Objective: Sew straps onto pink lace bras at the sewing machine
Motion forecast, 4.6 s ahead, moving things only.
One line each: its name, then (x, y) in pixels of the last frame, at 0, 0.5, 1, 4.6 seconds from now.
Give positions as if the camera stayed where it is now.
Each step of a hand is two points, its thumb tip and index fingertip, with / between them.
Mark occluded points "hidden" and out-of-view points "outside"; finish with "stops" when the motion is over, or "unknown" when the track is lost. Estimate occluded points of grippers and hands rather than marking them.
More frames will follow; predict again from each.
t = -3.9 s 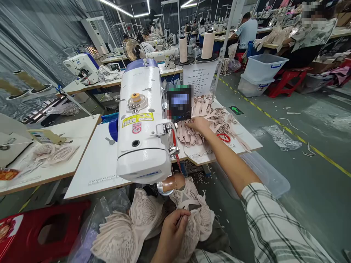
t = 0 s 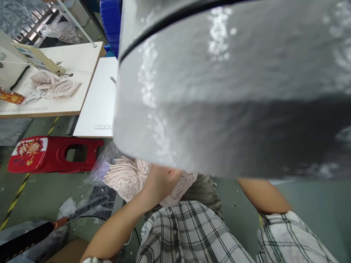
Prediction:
pink lace bra: (180, 187) (192, 169) (191, 168) (198, 192)
left hand: (182, 161)/(180, 180) (179, 161)/(185, 160) (178, 163)/(184, 160) (198, 183)/(199, 187)

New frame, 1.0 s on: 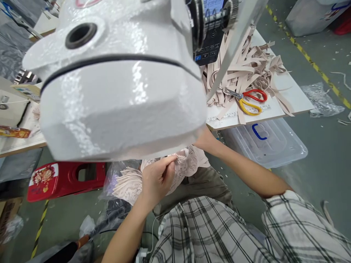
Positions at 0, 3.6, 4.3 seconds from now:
pink lace bra: (184, 164) (193, 186) (192, 178)
pink bra strap: hidden (184, 158) (230, 150)
left hand: (170, 162)/(177, 158) (190, 177)/(197, 181) (162, 182)/(158, 188)
right hand: (177, 131)/(178, 131) (184, 133)/(188, 137) (255, 126)/(261, 134)

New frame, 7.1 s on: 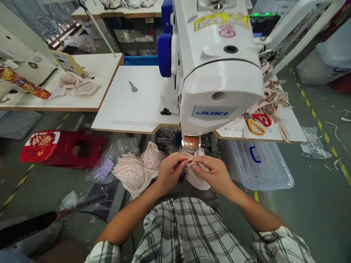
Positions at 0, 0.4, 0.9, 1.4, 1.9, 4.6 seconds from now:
pink lace bra: (197, 174) (197, 171) (197, 168) (196, 160) (195, 158) (200, 151)
pink bra strap: (193, 162) (202, 157) (201, 157) (197, 142) (195, 142) hidden
left hand: (188, 158)/(190, 161) (191, 161)/(194, 162) (192, 156)/(193, 156) (186, 148)/(188, 146) (177, 146)/(187, 143) (185, 146)/(187, 141)
right hand: (192, 164)/(188, 165) (194, 157)/(194, 161) (195, 159)/(192, 163) (194, 144)/(193, 149) (194, 142)/(191, 140) (201, 137)/(199, 130)

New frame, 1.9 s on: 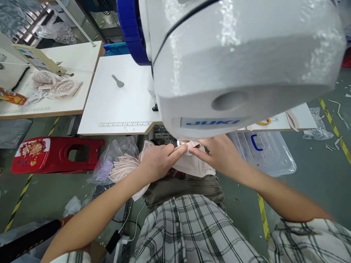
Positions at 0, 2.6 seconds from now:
pink lace bra: (193, 164) (198, 156)
left hand: (172, 151)/(183, 147) (180, 152)/(182, 145)
right hand: (190, 146)/(187, 143) (199, 138)/(196, 130)

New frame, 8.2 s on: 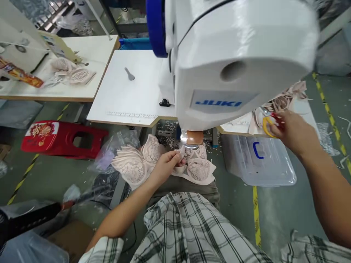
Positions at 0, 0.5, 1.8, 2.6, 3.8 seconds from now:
pink lace bra: (196, 167) (194, 169) (185, 167) (189, 165) (204, 175)
pink bra strap: (182, 155) (185, 160) (178, 158) (180, 154) (215, 144)
red and yellow scissors: (272, 124) (205, 174) (196, 170) (204, 174) (258, 114)
left hand: (185, 153)/(184, 160) (188, 155)/(189, 162) (181, 153)/(180, 163) (181, 152)/(180, 161) (199, 148)/(195, 164)
right hand: (269, 125)/(269, 121) (203, 177)/(203, 167) (197, 174)/(196, 164) (205, 174)/(201, 167) (208, 146)/(204, 146)

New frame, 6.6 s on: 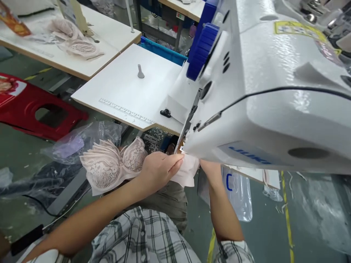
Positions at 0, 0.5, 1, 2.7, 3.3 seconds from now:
pink lace bra: (186, 172) (189, 172) (189, 172) (204, 224) (184, 204)
left hand: (180, 159)/(181, 158) (184, 161)/(184, 162) (183, 160)/(183, 162) (200, 217)/(189, 209) (188, 185)/(177, 191)

